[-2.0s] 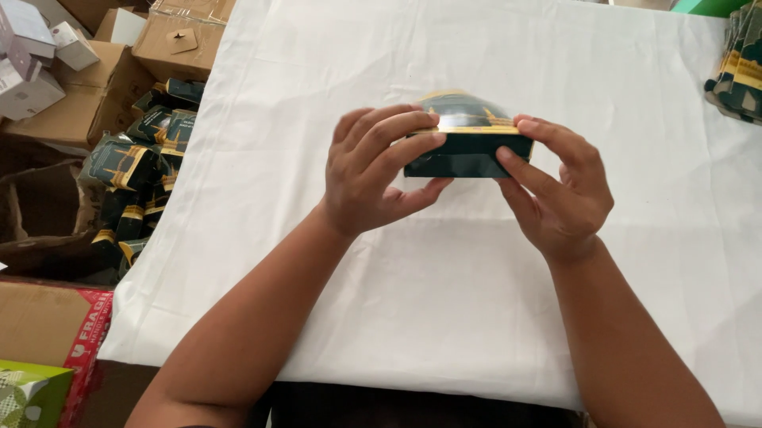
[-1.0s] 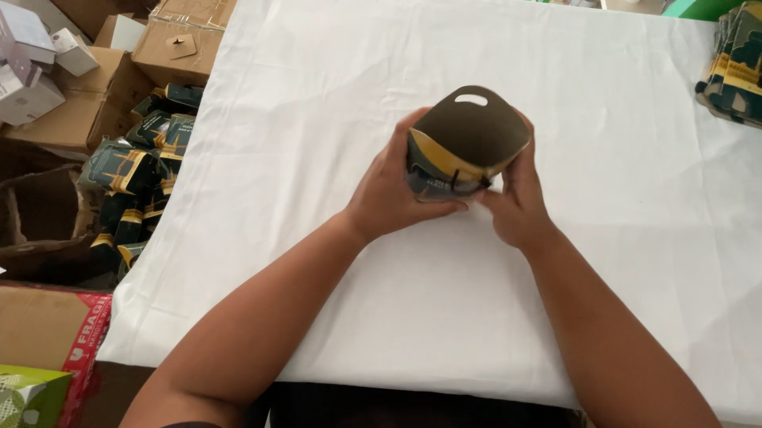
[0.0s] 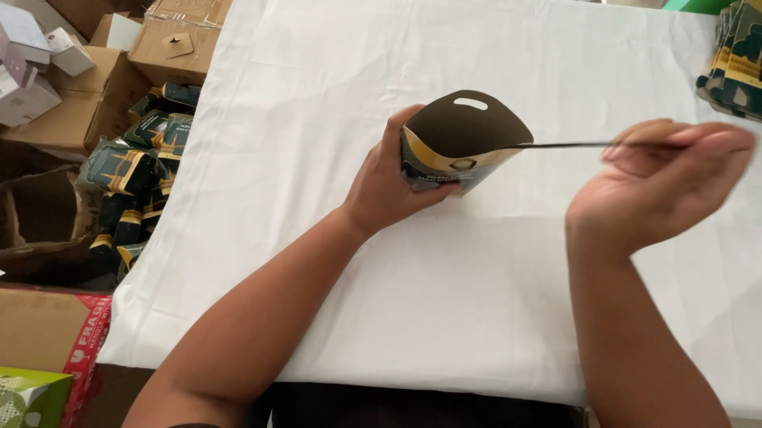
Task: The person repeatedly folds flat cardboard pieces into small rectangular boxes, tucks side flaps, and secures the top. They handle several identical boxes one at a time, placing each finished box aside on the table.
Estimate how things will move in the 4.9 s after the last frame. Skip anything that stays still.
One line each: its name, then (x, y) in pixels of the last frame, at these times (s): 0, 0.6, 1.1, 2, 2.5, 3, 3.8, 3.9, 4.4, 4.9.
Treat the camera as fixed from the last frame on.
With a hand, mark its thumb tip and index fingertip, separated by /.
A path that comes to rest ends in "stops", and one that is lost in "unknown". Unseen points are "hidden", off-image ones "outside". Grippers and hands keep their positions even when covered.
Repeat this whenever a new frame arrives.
green and gold gift box: (462, 145) (461, 145) (449, 151) (455, 152) (455, 129) (442, 155) (458, 144) (460, 145) (455, 172) (461, 163)
left hand: (458, 189)/(425, 112) (456, 187)/(422, 110) (450, 173)/(444, 132) (432, 153)/(428, 133) (450, 185)/(439, 108) (445, 173)/(436, 127) (431, 152)/(439, 123) (431, 152)/(441, 125) (441, 154)/(445, 150) (451, 181)/(440, 126)
right hand: (738, 147)/(677, 144) (552, 98)/(503, 120) (501, 139)/(496, 126) (476, 160)/(501, 130) (468, 198)/(533, 116) (468, 168)/(489, 118) (513, 145)/(482, 107) (521, 141)/(481, 112) (460, 156)/(470, 153) (494, 141)/(464, 147)

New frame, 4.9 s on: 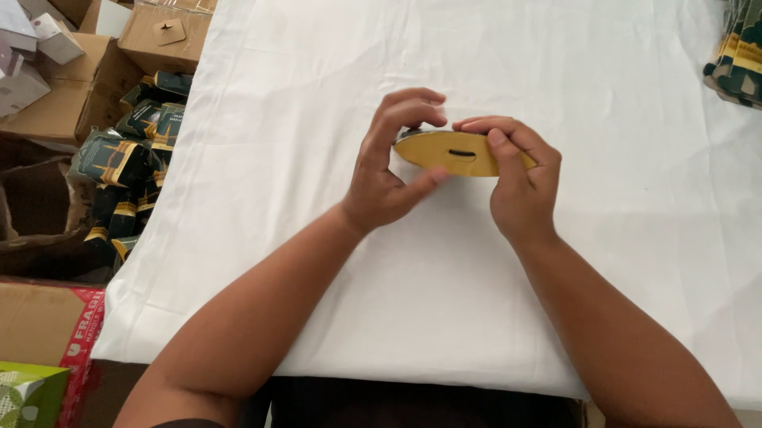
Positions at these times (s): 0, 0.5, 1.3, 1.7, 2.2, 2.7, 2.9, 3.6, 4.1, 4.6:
green and gold gift box: (461, 153) (449, 151) (464, 150) (444, 125) (469, 104) (447, 112) (459, 106) (206, 27) (89, 160) (89, 160)
left hand: (450, 172)/(440, 115) (451, 168)/(443, 136) (440, 174)/(436, 130) (418, 121)/(381, 61) (456, 149)/(418, 79) (428, 119)/(432, 94) (444, 130)/(422, 100) (171, 22)/(152, 7) (52, 100)/(29, 110) (420, 109)/(431, 86)
right hand: (496, 130)/(464, 136) (466, 137)/(469, 138) (560, 125)/(601, 103) (510, 126)/(555, 66) (460, 139)/(491, 105) (462, 132)/(479, 103) (477, 125)/(472, 123) (474, 127)/(449, 145) (452, 144)/(439, 157) (430, 175)/(428, 170)

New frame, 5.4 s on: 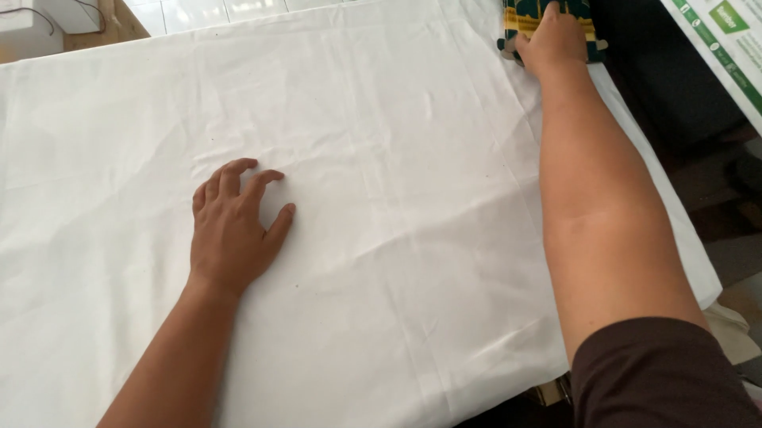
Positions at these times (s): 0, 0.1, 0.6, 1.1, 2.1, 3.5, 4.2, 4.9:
green and gold gift box: (542, 17) (544, 16) (545, 2) (254, 91) (190, 151) (85, 300) (34, 364) outside
left hand: (286, 209)/(280, 180) (284, 210)/(278, 182) (279, 206)/(271, 184) (212, 180)/(222, 153) (59, 244)/(100, 154) (295, 252)/(190, 145) (250, 262)/(130, 174) (189, 250)/(203, 220)
right hand: (518, 33)/(547, 20) (530, 35)/(550, 1) outside (341, 88)/(341, 85) (316, 116)/(335, 84) (262, 237)/(240, 157) (278, 212)/(260, 159) (271, 211)/(243, 196)

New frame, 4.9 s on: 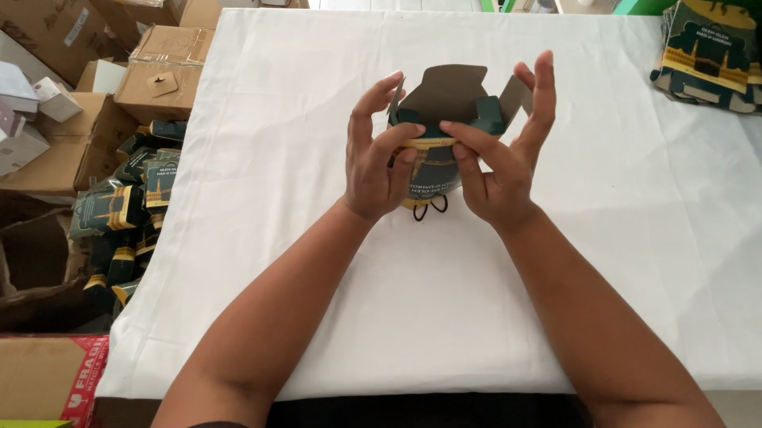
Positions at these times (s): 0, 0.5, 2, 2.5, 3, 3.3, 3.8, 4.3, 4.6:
green and gold gift box: (441, 137) (441, 134) (455, 128) (451, 126) (443, 129) (455, 115) (447, 112) (446, 117) (445, 121)
left hand: (406, 146)/(419, 129) (395, 134)/(410, 121) (435, 182)/(428, 150) (436, 179)/(430, 157) (393, 135)/(368, 73) (428, 145)/(420, 114) (447, 170)/(444, 138) (443, 169)/(448, 136) (433, 166)/(445, 140)
right hand: (467, 137)/(442, 124) (492, 135)/(475, 117) (458, 178)/(450, 140) (454, 166)/(466, 147) (451, 156)/(489, 129) (493, 112)/(485, 88) (450, 154)/(449, 141) (458, 153)/(476, 145) (457, 153)/(456, 139)

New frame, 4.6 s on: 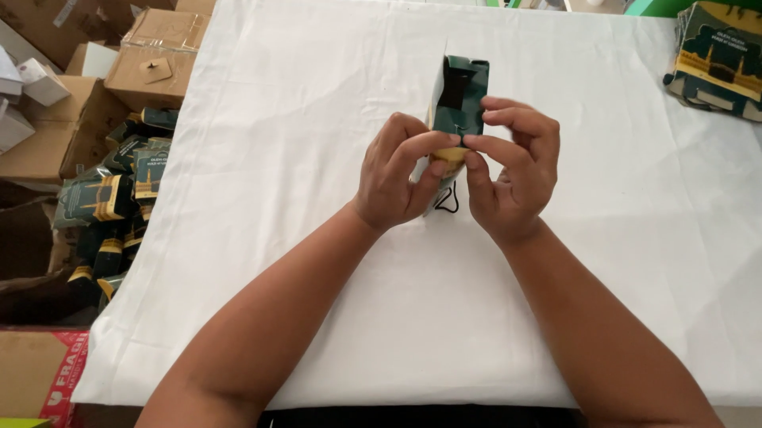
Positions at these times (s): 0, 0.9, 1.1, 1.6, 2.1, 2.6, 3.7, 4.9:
green and gold gift box: (457, 117) (457, 111) (463, 107) (466, 122) (470, 122) (470, 120) (446, 122) (437, 127)
left hand: (441, 165)/(456, 138) (456, 157)/(428, 131) (427, 139)/(423, 127) (447, 143)/(436, 126) (444, 145)/(441, 127) (443, 146)/(445, 128) (415, 139)/(433, 93) (440, 137)/(441, 144)
right hand: (469, 153)/(468, 137) (465, 192)/(457, 164) (478, 171)/(482, 146) (459, 130)/(463, 128) (469, 125)/(470, 133) (470, 126)/(467, 133) (466, 132)/(473, 109) (456, 147)/(464, 130)

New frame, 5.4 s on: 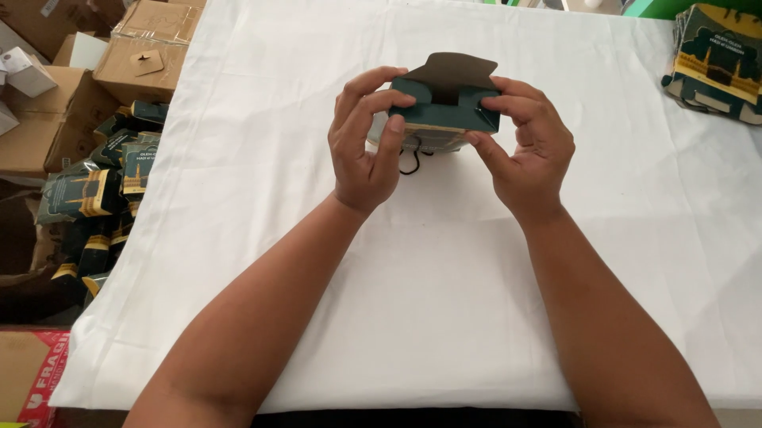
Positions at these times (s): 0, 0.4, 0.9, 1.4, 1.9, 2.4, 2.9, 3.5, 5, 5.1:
green and gold gift box: (441, 107) (461, 99) (472, 116) (491, 146) (468, 139) (451, 139) (451, 138) (449, 135) (461, 116) (461, 116)
left hand: (392, 115)/(409, 106) (439, 138)/(430, 95) (460, 179)/(461, 122) (469, 212)/(473, 168) (468, 204)/(466, 139) (453, 182)/(436, 91) (462, 182)/(444, 99) (469, 180)/(448, 99) (413, 125)/(424, 101) (413, 126)/(424, 102)
right hand: (470, 130)/(489, 105) (445, 148)/(482, 101) (468, 150)/(531, 72) (540, 114)/(528, 103) (510, 118)/(522, 82) (478, 129)/(504, 118) (488, 125)/(488, 122) (485, 125)/(478, 119) (491, 133)/(492, 117) (491, 133)/(492, 115)

